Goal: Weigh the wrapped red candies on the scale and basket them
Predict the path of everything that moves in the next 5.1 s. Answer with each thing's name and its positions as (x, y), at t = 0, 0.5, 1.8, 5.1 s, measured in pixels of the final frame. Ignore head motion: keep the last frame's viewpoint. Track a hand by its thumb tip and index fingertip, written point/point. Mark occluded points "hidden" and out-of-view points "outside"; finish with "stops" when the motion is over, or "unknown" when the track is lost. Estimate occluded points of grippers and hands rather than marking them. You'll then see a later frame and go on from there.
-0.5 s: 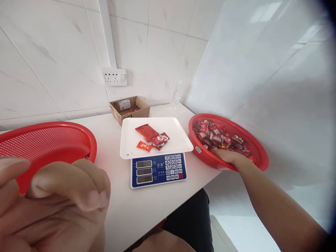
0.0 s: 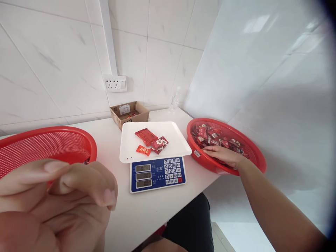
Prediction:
small orange-red candy: hidden (197, 146) (172, 178) (151, 154)
right hand: (202, 153)/(201, 151) (202, 137)/(201, 140) (173, 177)/(169, 201) (162, 198)/(160, 203)

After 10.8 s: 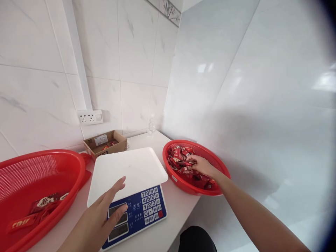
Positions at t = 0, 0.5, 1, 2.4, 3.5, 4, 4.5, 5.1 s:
dark red Sweet Sugar candy: hidden hidden hidden (125, 178) (117, 196) (116, 198) (121, 200) (116, 207)
red cartoon couple candy packet: hidden hidden hidden (105, 201) (98, 220) (94, 222) (97, 219) (99, 206)
left hand: (121, 199)/(123, 179) (135, 198)/(137, 179) (133, 200)/(136, 182) (107, 183)/(107, 185) (97, 200)/(105, 191) (97, 193)/(104, 192) (103, 193)/(107, 191) (88, 190)/(95, 187)
right hand: (185, 163)/(185, 160) (191, 158)/(190, 156) (190, 158)/(191, 157) (120, 179)/(116, 177) (119, 198)/(112, 202) (129, 190)/(105, 203) (111, 208)/(107, 193) (121, 212)/(110, 204)

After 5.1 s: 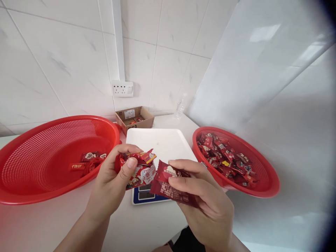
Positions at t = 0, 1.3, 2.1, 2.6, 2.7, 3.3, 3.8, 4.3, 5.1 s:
dark red Sweet Sugar candy: (172, 183) (163, 154) stops
red candy with yellow print: (143, 157) (150, 171) (167, 174) (165, 179) (166, 180) (165, 181) (166, 182) (163, 179) (170, 184)
dark red candy with white label: hidden hidden (144, 173) (137, 178) hidden hidden hidden hidden (142, 177)
red cartoon couple candy packet: (144, 174) (132, 176) (132, 180) (148, 188) (150, 188) (148, 188) (148, 189) (146, 186) (155, 175)
left hand: (135, 157)/(138, 155) (143, 174)/(144, 164) (152, 178)/(153, 163) (152, 173)/(161, 170) (149, 170)/(159, 171) (148, 168)/(158, 170) (149, 170)/(159, 171) (146, 168)/(157, 165) (153, 175)/(155, 174)
right hand: (168, 186)/(167, 179) (171, 158)/(162, 151) (175, 183)/(178, 194) (175, 190)/(168, 199) (175, 189)/(165, 198) (175, 193)/(166, 209) (177, 195)/(167, 210) (170, 191)/(165, 204) (173, 181)/(181, 204)

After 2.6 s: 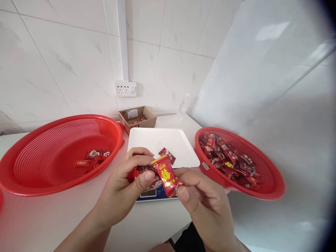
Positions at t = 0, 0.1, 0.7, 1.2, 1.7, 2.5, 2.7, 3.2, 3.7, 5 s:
red candy with yellow print: (166, 176) (167, 177) (166, 177) (167, 178) (164, 176) (171, 181) (183, 153) (178, 156) (175, 158) (175, 158)
dark red candy with white label: (139, 172) hidden hidden hidden hidden (144, 172) (138, 161) (148, 171) (159, 181) (180, 149)
red cartoon couple candy packet: (150, 183) (151, 183) (149, 183) (150, 184) (148, 181) (156, 172) (148, 175) (159, 192) (171, 193) (135, 155)
left hand: (154, 169)/(162, 167) (151, 166)/(160, 168) (150, 165)/(160, 167) (151, 166)/(160, 167) (148, 165)/(158, 162) (154, 172)/(157, 171) (145, 159)/(142, 155) (154, 177)/(157, 154) (172, 204)/(169, 156) (135, 144)/(129, 129)
right hand: (175, 186)/(168, 193) (175, 185)/(165, 193) (175, 188)/(167, 203) (177, 190)/(167, 204) (170, 187)/(166, 199) (174, 178)/(181, 200) (182, 154)/(190, 170) (173, 169)/(166, 157) (158, 205)/(164, 190) (181, 149)/(181, 145)

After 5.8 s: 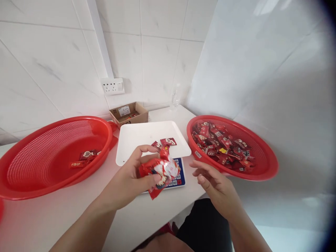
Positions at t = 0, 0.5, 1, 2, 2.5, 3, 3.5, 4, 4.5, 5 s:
red cartoon couple candy packet: (162, 173) (176, 176) (169, 203) (176, 170) (178, 174) (173, 176) (173, 174) (167, 175) (137, 148) (145, 143)
left hand: (163, 171)/(157, 153) (164, 159)/(161, 154) (173, 168)/(179, 146) (155, 165)/(152, 143) (157, 171)/(162, 159) (152, 168)/(160, 158) (173, 191)/(152, 148) (165, 188)/(144, 144) (137, 145)/(131, 133) (171, 157)/(172, 142)
right hand: (196, 173)/(190, 162) (182, 191)/(181, 186) (179, 204)/(164, 187) (195, 205)/(210, 170) (202, 186)/(208, 169) (201, 184)/(204, 181) (198, 184)/(197, 179) (189, 185)/(188, 175) (183, 176)/(178, 166) (188, 181)/(181, 171)

